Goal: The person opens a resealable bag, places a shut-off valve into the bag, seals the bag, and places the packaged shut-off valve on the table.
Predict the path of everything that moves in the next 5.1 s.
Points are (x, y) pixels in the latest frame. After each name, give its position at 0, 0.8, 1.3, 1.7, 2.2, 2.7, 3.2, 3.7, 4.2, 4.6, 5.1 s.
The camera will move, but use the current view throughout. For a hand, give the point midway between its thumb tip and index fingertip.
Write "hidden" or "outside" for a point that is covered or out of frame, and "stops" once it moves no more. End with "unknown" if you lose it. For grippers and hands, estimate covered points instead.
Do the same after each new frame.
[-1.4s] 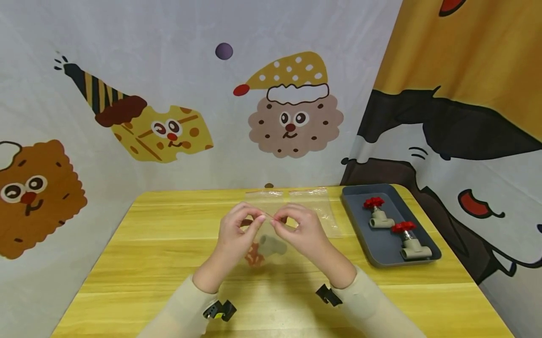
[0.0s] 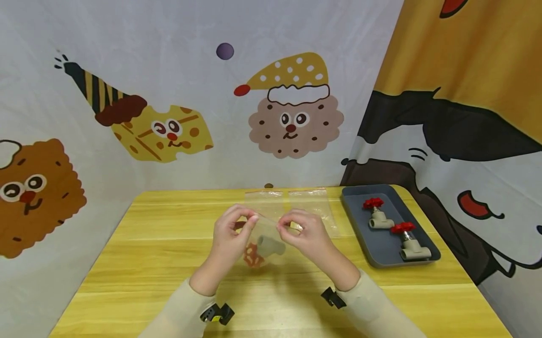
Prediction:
clear resealable bag containing a shut-off valve: (264, 244) (264, 244) (264, 244) (262, 244) (262, 244) (261, 243) (261, 243) (260, 243) (259, 242) (258, 243) (245, 240)
left hand: (259, 218) (256, 219) (253, 218) (251, 217) (248, 216) (246, 215) (244, 216) (241, 214) (241, 215) (244, 216) (233, 214)
right hand: (279, 229) (283, 232) (286, 233) (288, 234) (289, 234) (292, 235) (294, 236) (297, 237) (298, 239) (298, 240) (327, 231)

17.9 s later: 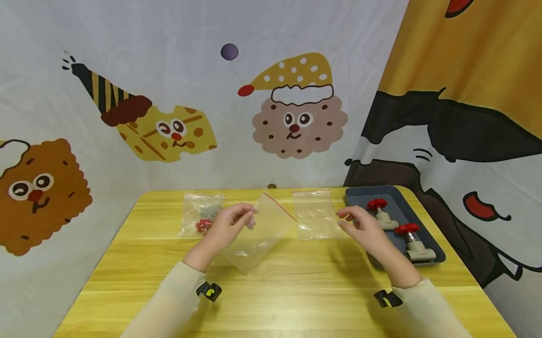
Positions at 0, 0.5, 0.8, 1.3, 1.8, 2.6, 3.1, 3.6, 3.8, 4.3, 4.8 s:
empty clear resealable bag with red strip: (258, 232) (264, 239) (264, 241) (263, 247) (264, 252) (269, 255) (268, 251) (269, 249) (269, 250) (272, 252) (275, 256)
left hand: (257, 214) (262, 221) (262, 223) (261, 225) (262, 224) (279, 233) (276, 239) (278, 237) (278, 239) (269, 244) (266, 251)
right hand: (340, 219) (304, 221) (296, 222) (294, 236) (294, 242) (288, 245) (285, 243) (284, 242) (284, 242) (291, 237) (304, 232)

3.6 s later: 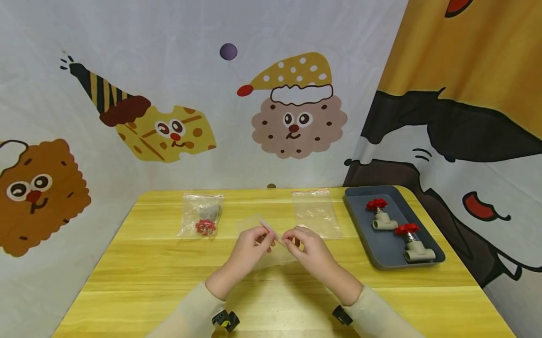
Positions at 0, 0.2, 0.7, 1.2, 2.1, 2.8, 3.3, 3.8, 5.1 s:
empty clear resealable bag with red strip: (268, 250) (269, 250) (271, 253) (275, 256) (271, 258) (270, 257) (266, 260) (265, 256) (265, 250)
left hand: (278, 237) (278, 239) (269, 244) (266, 251) (273, 228) (274, 226) (273, 224) (273, 223) (268, 217)
right hand: (284, 242) (283, 243) (290, 237) (303, 233) (298, 234) (283, 239) (285, 236) (284, 238) (293, 230)

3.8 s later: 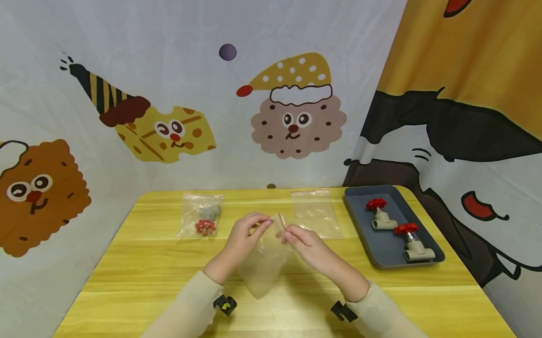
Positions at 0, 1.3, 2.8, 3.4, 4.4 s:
left hand: (273, 223) (268, 217) stops
right hand: (284, 238) (293, 230) (384, 203) (377, 218) (377, 217)

